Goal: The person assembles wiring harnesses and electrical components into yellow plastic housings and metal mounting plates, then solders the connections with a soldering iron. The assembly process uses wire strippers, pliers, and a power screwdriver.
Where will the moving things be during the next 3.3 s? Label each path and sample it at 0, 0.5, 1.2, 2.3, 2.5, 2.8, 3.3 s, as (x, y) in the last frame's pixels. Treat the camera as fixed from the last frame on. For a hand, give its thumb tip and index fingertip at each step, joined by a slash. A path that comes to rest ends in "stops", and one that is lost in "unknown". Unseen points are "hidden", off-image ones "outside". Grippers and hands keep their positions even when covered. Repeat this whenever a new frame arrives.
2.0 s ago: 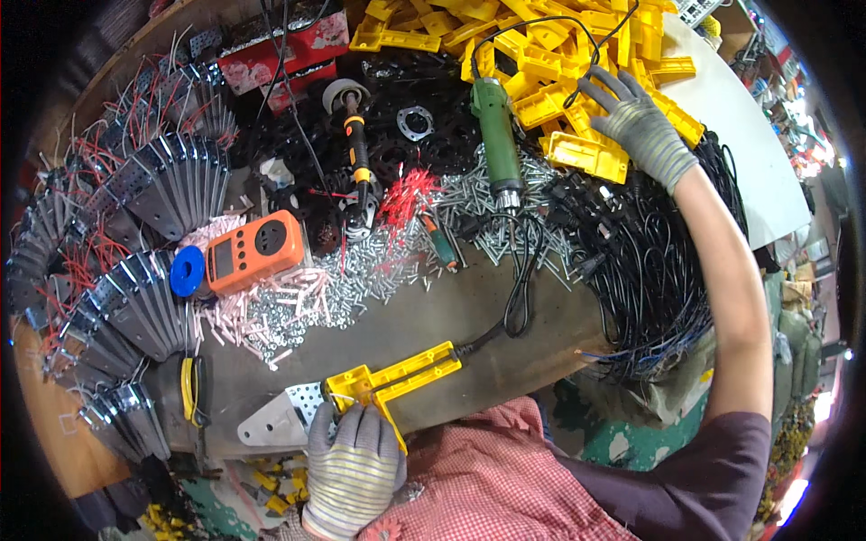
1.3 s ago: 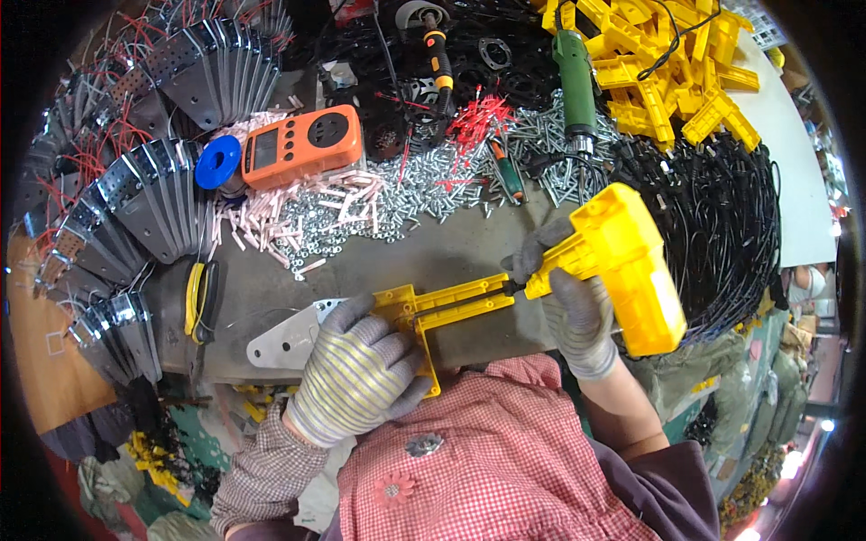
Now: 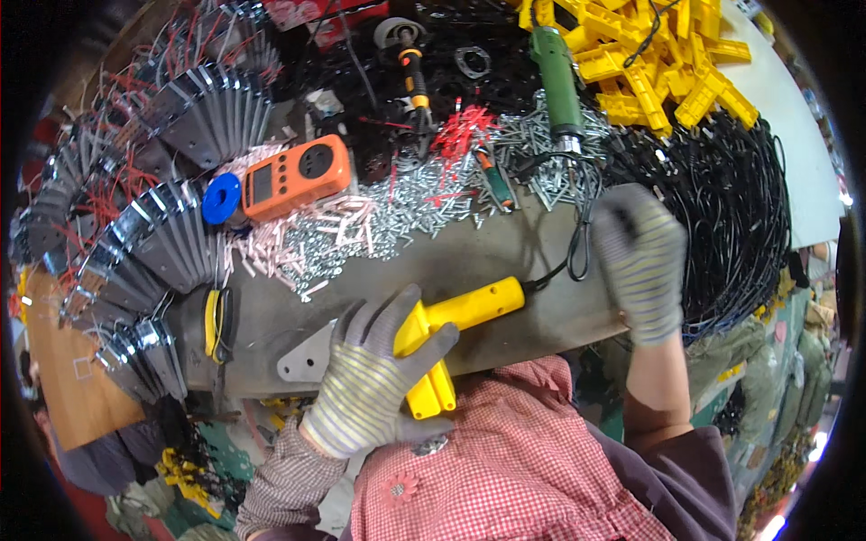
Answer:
yellow housing base with metal heating plate: (314, 354) (366, 350) (366, 350) (366, 350) (366, 350) (366, 350) (376, 351)
yellow plastic housing cover: (433, 331) (414, 336) (414, 336) (414, 336) (414, 336) (414, 336) (421, 332)
left hand: (441, 420)/(451, 334) (534, 212)/(537, 205) (409, 284)/(418, 272) (418, 258)/(422, 255) (399, 239)/(402, 225) (405, 245)/(403, 243) (386, 293)/(389, 275)
right hand: (591, 218)/(598, 216) (627, 232)/(624, 233) (522, 348)/(526, 322) (481, 244)/(484, 234) (477, 219)/(476, 211) (475, 229)/(474, 217) (515, 323)/(509, 314)

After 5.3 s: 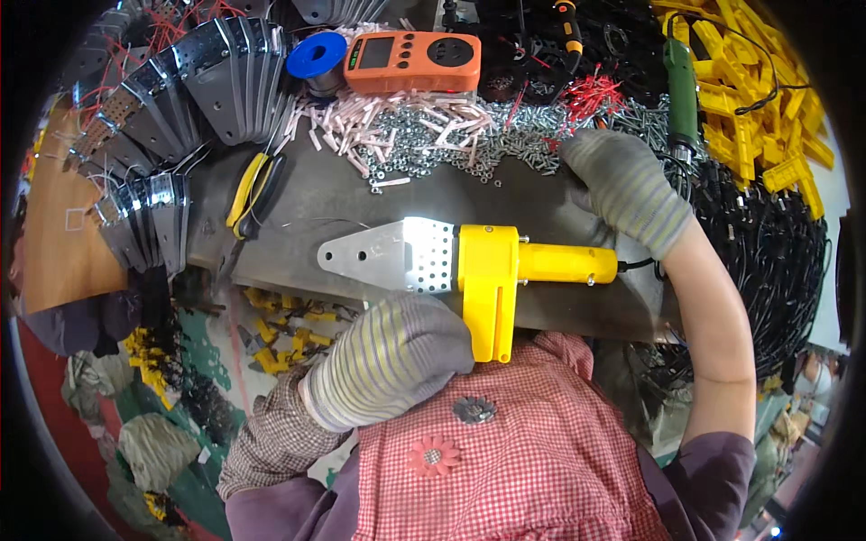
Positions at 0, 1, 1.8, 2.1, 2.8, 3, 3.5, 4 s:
yellow housing base with metal heating plate: (444, 257) (432, 249) (431, 253) (435, 254) (437, 252) (442, 251) (463, 218) (465, 218)
yellow plastic housing cover: (501, 264) (591, 271) (586, 272) (584, 274) (589, 271) (593, 269) (550, 298) (549, 301)
green electric screwdriver: (681, 95) (677, 81) (787, 293) (757, 276) (762, 318) (759, 329) (742, 391) (714, 386)
left hand: (455, 373)/(461, 362) (578, 293)/(591, 251) (575, 296)/(567, 259) (569, 297)/(560, 262) (563, 290)/(581, 231) (563, 286)/(586, 230) (590, 226)/(586, 184) (591, 222)/(589, 179)
right hand: (588, 190)/(584, 166) (671, 112)/(700, 96) (775, 366)/(762, 216) (727, 320)/(696, 211) (702, 379)/(707, 258) (696, 358)/(705, 251) (684, 440)/(680, 304) (611, 421)/(623, 321)

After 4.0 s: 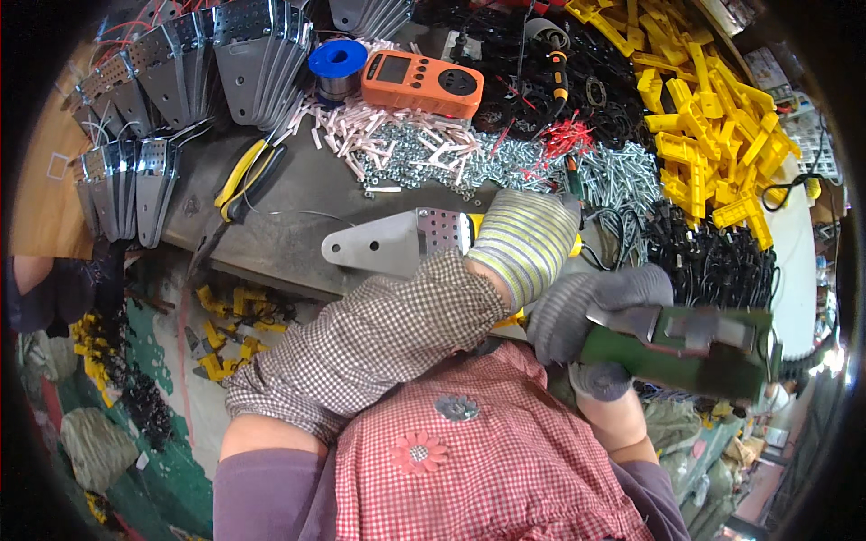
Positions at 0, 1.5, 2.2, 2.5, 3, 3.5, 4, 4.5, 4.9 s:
yellow housing base with metal heating plate: (444, 233) (464, 285) (473, 296) (478, 287) (461, 284) (469, 283) (476, 288) (471, 295) (470, 295)
yellow plastic housing cover: (514, 315) (502, 293) (513, 300) (521, 295) (509, 293) (510, 294) (509, 300) stops
green electric screwdriver: (677, 352) (643, 173) (686, 187) (717, 191) (661, 287) (651, 275) (645, 268) stops
left hand: (558, 245)/(560, 209) (467, 316)/(471, 241) (476, 328)/(476, 254) (484, 313)/(485, 238) (479, 212)/(473, 206) (450, 273)/(454, 260) (466, 283)/(469, 263) (465, 283)/(474, 256) (467, 282)/(478, 257)
right hand: (599, 379)/(597, 309) (591, 246)/(562, 182) (649, 309)/(620, 168) (771, 255)/(731, 165) (713, 296)/(695, 268) (706, 279)/(686, 256) (705, 273)/(685, 253) stops

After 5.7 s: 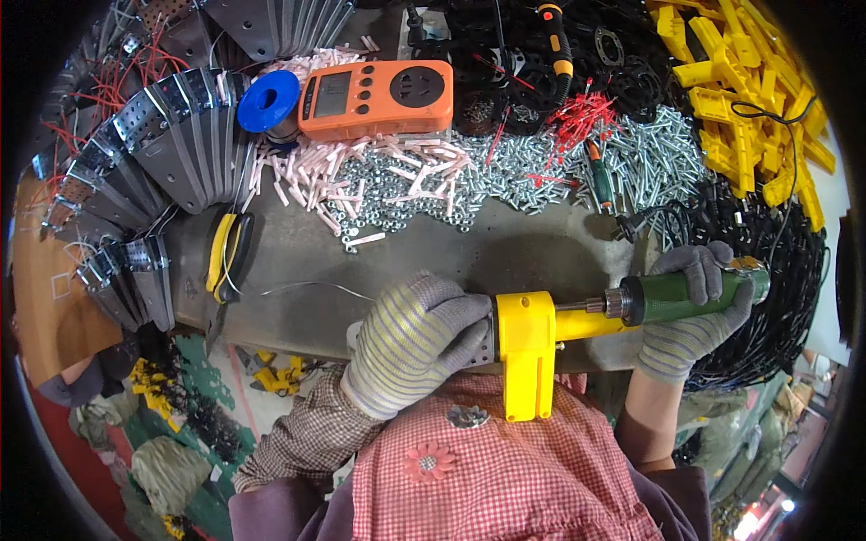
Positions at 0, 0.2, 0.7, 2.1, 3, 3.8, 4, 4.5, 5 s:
yellow housing base with metal heating plate: (489, 335) (487, 335) (477, 334) (471, 317) (476, 311) (474, 308) (478, 306) (462, 307) (407, 330)
yellow plastic housing cover: (532, 331) (530, 331) (524, 329) (524, 327) (531, 324) (531, 320) (534, 321) (519, 323) (463, 326)
green electric screwdriver: (683, 295) (683, 295) (687, 298) (673, 337) (675, 339) (672, 337) (675, 340) (672, 343) (760, 289)
black power cord with plug: (666, 216) (666, 216) (666, 216) (666, 216) (666, 216) (666, 216) (666, 216) (666, 216) (660, 269)
left hand: (477, 330)/(487, 304) (475, 328)/(489, 304) (469, 323)/(477, 303) (456, 362)/(458, 354) (474, 358)/(472, 349) (476, 361)/(480, 344) (477, 359)/(484, 348) (468, 356)/(468, 349) (415, 367)/(424, 285)
right hand: (755, 282)/(733, 258) (756, 284)/(735, 263) (770, 310)/(751, 269) (752, 342)/(733, 311) (750, 346)/(730, 321) (744, 342)/(726, 319) (745, 349)/(728, 327) (738, 355)/(720, 328) (783, 301)/(782, 232)

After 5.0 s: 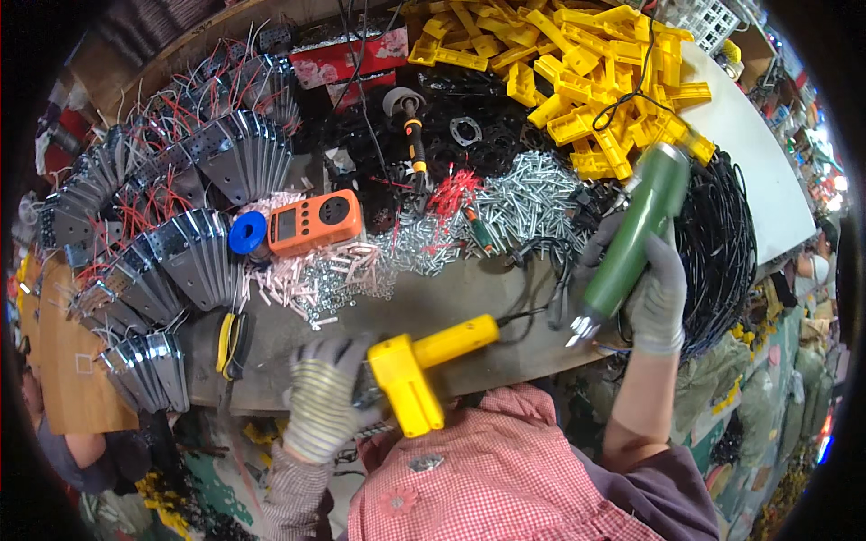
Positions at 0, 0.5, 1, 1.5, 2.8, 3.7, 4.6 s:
yellow housing base with metal heating plate: (368, 379) (346, 384) (314, 345) (312, 342) (312, 342) (309, 343) hidden
yellow plastic housing cover: (406, 365) (385, 374) (334, 317) (331, 313) (331, 313) (326, 313) hidden
green electric screwdriver: (633, 241) (537, 189) hidden hidden (565, 225) stops
black power cord with plug: (559, 277) (552, 307) (431, 230) (442, 213) (351, 228) (346, 229) hidden
left hand: (381, 407)/(368, 338) (354, 411)/(331, 349) (292, 342)/(279, 329) (303, 412)/(290, 408) (365, 425)/(357, 413) (333, 361)/(287, 316) (280, 520)/(281, 516)
right hand: (641, 232)/(629, 186) (527, 257)/(521, 238) (348, 179)/(325, 180) (351, 187)/(323, 189) (360, 416)/(353, 402) (333, 240)/(319, 215) (518, 164)/(513, 161)

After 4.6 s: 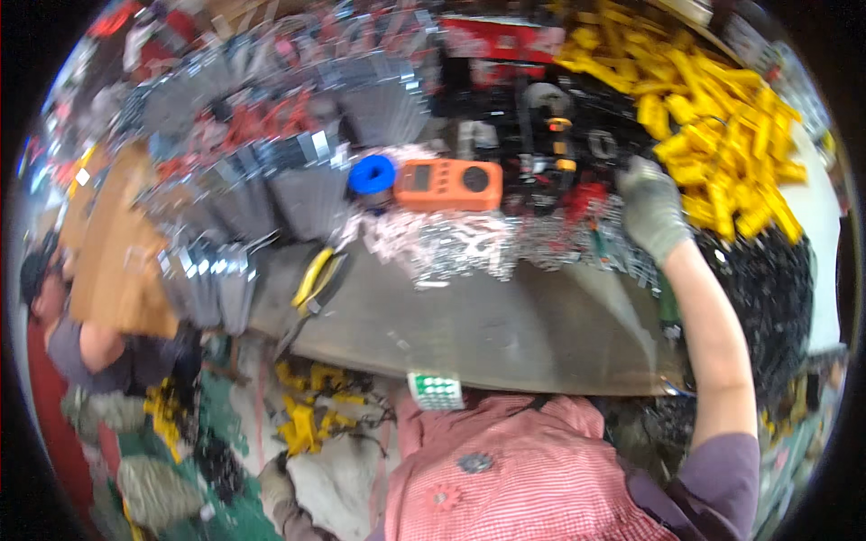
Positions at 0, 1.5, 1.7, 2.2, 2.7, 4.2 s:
metal heating plate with white wires: hidden (454, 344) (459, 340) (515, 357) (524, 357) (530, 350)
black plastic spacer ring: hidden (599, 341) (599, 349) (529, 361) (540, 358) (543, 353)
yellow plastic housing half: (765, 210) (765, 210) (765, 210) (765, 210) (774, 197) (494, 283)
left hand: (283, 465)/(285, 462) (541, 360)/(556, 336) (544, 362)/(557, 338) (533, 388)/(554, 311) (543, 390)/(557, 304) (485, 322)/(464, 278)
right hand: (637, 191)/(632, 187) (593, 368)/(602, 336) (584, 371)/(601, 316) (591, 353)/(607, 283) (741, 214)/(741, 205) (622, 276)/(625, 272)

